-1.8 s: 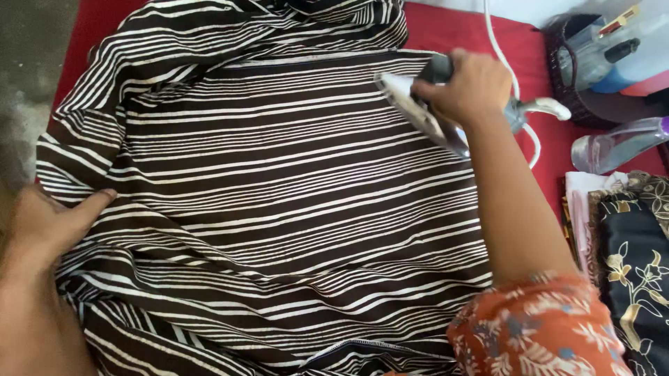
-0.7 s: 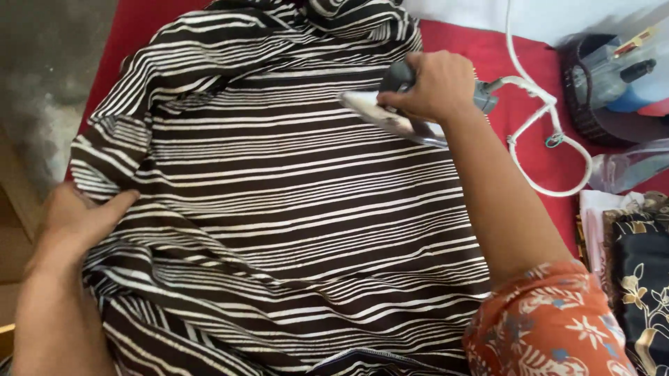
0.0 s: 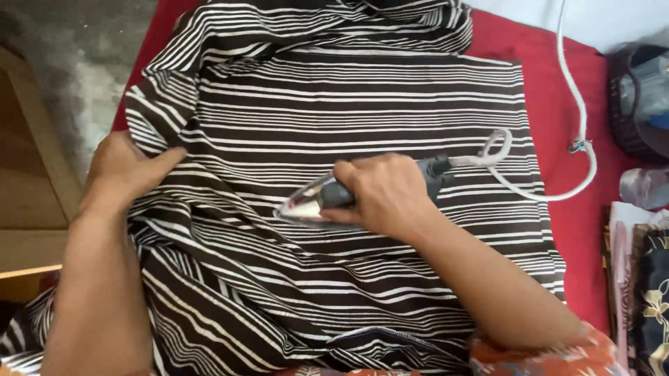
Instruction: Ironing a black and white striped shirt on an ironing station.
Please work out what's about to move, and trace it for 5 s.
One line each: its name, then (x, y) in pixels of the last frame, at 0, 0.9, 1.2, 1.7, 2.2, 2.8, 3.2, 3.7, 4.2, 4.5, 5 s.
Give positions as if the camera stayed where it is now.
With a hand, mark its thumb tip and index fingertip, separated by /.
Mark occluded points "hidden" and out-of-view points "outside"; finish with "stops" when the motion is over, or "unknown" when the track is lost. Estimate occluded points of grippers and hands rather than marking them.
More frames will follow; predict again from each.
black and white striped shirt: (324, 178) (316, 175) (322, 179) (333, 182) (372, 215) (387, 207) (393, 197) (399, 199) (398, 198) (410, 196) (405, 198)
grey corded clothes iron: (355, 196) (556, 124) (592, 126) (639, 133) (639, 133) (639, 133) (639, 133) (639, 133) (639, 133) (613, 130) (640, 118)
left hand: (177, 154)/(148, 135) (157, 156)/(133, 132) (165, 153)/(139, 119) (173, 149)/(148, 109) (226, 195)/(216, 175) (264, 93)/(260, 69) (284, 54)/(280, 23) (334, 103)/(320, 72) (253, 107)/(252, 46) (307, 143)/(325, 120) (358, 219)/(362, 210)
right hand: (322, 216)/(347, 184) (503, 98)/(534, 89) (552, 91)/(599, 90) (516, 186)/(546, 174) (660, 318)/(653, 307) (450, 141)/(492, 69) (533, 87)/(543, 64) (380, 125)/(377, 110) (432, 108)/(432, 92) (588, 94)/(615, 99) outside/(662, 85)

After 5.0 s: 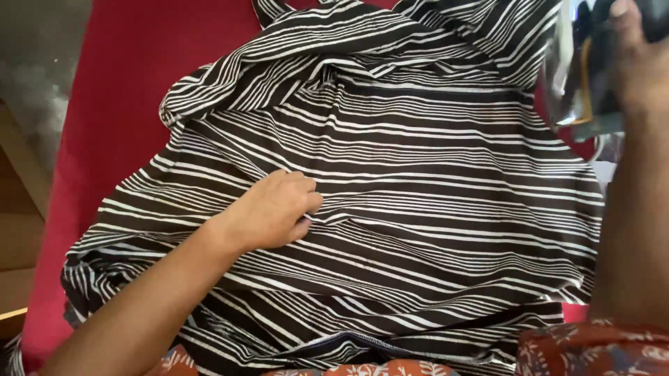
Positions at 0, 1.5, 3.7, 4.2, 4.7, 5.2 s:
black and white striped shirt: (350, 193) (320, 213) (282, 210) (282, 210) (282, 210) (315, 214)
grey corded clothes iron: (591, 73) (306, 127) (223, 142) (338, 220) (215, 150) (281, 152)
left hand: (306, 222)/(309, 212) (213, 231)/(212, 233) unknown
right hand: (621, 21)/(617, 33) (309, 96)/(346, 78) (242, 153)/(271, 122) (334, 212)/(372, 185) (263, 114)/(299, 93) (309, 130)/(344, 109)

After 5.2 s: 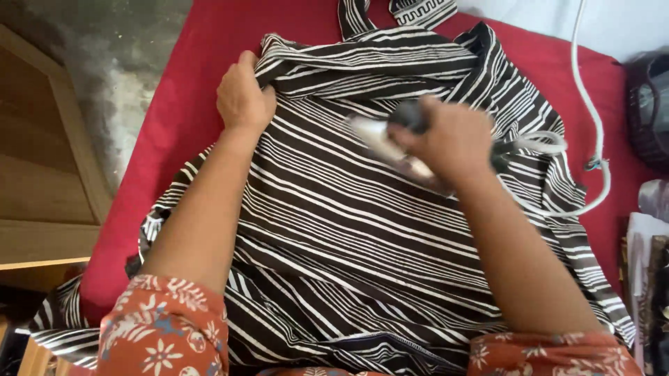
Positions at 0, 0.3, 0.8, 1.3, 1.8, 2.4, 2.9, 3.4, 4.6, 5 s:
black and white striped shirt: (371, 214) (371, 207) (365, 208) (355, 207) (344, 210) (336, 209) (336, 211) (323, 208) (323, 208) (334, 229)
grey corded clothes iron: (423, 146) (397, 137) (347, 124) (311, 119) (294, 116) (268, 110) (269, 145) (278, 144) (255, 188) (296, 180)
left hand: (264, 87)/(255, 66) (233, 77)/(224, 54) (223, 77)/(200, 51) (191, 98)/(190, 80) (193, 114)/(173, 90) (178, 121)/(143, 109) (170, 161)/(152, 148) (224, 238)/(218, 211) (211, 279)/(207, 266) (191, 210)/(193, 205)
right hand: (383, 135)/(418, 121) (365, 123)/(399, 101) (305, 116)/(334, 91) (268, 111)/(297, 85) (253, 117)/(282, 89) (221, 110)/(243, 74) (232, 150)/(254, 113) (248, 151)/(265, 112) (215, 196)/(239, 161) (255, 195)/(286, 161)

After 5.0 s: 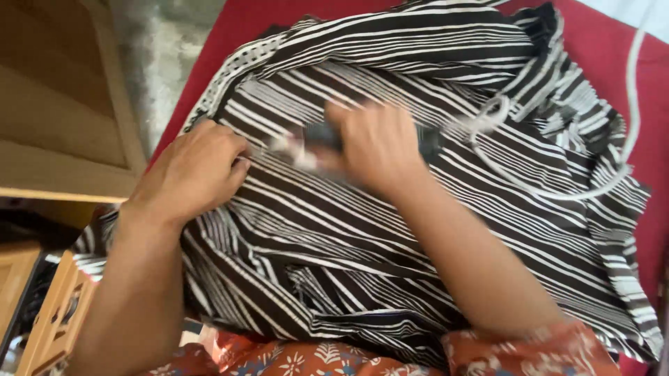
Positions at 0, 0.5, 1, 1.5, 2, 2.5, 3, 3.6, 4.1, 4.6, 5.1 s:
black and white striped shirt: (387, 204) (395, 189) (395, 189) (395, 189) (405, 187) (406, 188) (393, 185) (377, 186) (370, 182) (367, 185) (375, 191)
grey corded clothes iron: (350, 148) (464, 124) (484, 226) (481, 151) (426, 110) (414, 77) (372, 73) (336, 76) (314, 74) (312, 88) (321, 102)
left hand: (241, 164)/(242, 159) (306, 113)/(327, 101) (355, 109)/(343, 67) (351, 112)/(322, 46) (299, 42)/outside (298, 52)/(270, 2) (246, 21)/outside (211, 52)/(199, 41) (217, 97)/(194, 80) (190, 109)/(182, 104) (186, 107)/(186, 105)
right hand: (306, 158)/(342, 126) (425, 112)/(473, 99) (444, 219)/(491, 210) (450, 130)/(492, 120) (394, 98)/(432, 81) (376, 59)/(415, 48) (332, 55)/(366, 37) (298, 65)/(329, 38) (272, 71)/(306, 41) (267, 88)/(293, 56) (287, 108)/(313, 75)

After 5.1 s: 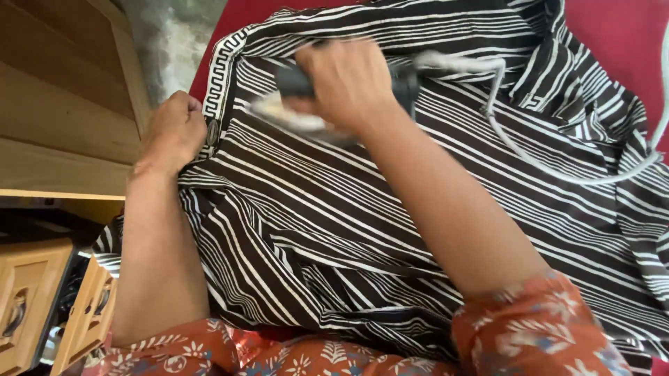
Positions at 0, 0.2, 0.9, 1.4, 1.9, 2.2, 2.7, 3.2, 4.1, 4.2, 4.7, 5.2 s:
black and white striped shirt: (382, 188) (386, 150) (390, 187) (390, 183) (433, 193) (439, 193) (391, 206) (406, 207) (404, 184) (402, 184) (403, 184) (401, 178)
grey corded clothes iron: (324, 99) (369, 199) (440, 134) (576, 193) (607, 216) outside (612, 37) outside outside stops
left hand: (195, 109)/(195, 107) (203, 108)/(198, 107) (234, 143)/(188, 111) (223, 137)/(184, 101) (321, 90)/(325, 22) (381, 65)/(402, 41) (331, 175)/(345, 160) (428, 81)/(397, 66) (383, 36)/outside (380, 29)/(363, 7) (357, 38)/(342, 18) (360, 23)/(344, 12)
right hand: (290, 107)/(314, 72) (336, 208)/(363, 179) (400, 135)/(442, 110) (522, 175)/(577, 172) (560, 211)/(607, 186) outside outside outside (509, 112)/(522, 92) (545, 85)/(546, 80) (517, 122)/(523, 121) (527, 89)/(535, 72)

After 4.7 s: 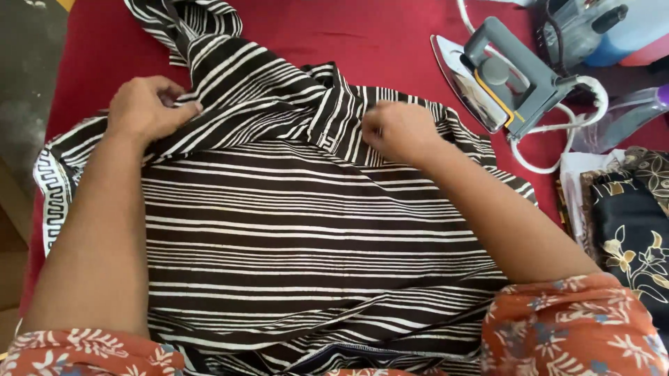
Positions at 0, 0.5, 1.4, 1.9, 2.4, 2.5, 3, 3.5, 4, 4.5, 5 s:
black and white striped shirt: (293, 225) (289, 219) (306, 203) (313, 232) (314, 257) (317, 261) (311, 262) (311, 246) (311, 236) (306, 229) (306, 239)
left hand: (199, 109)/(181, 96) (192, 97)/(172, 94) (256, 147)/(256, 142) (219, 272)/(214, 265) (170, 124)/(153, 105) (196, 133)/(175, 106) (207, 156)/(211, 136) (221, 145)/(216, 130) (203, 162)/(195, 121) (255, 270)/(263, 264) (289, 227)/(287, 203)
right hand: (361, 137)/(370, 132) (364, 104)/(366, 88) (427, 173)/(443, 141) (485, 289)/(471, 272) (431, 211)/(448, 181) (477, 205)/(493, 189) (468, 155)/(468, 133) (451, 131)/(455, 115) (429, 158)/(432, 143) unknown

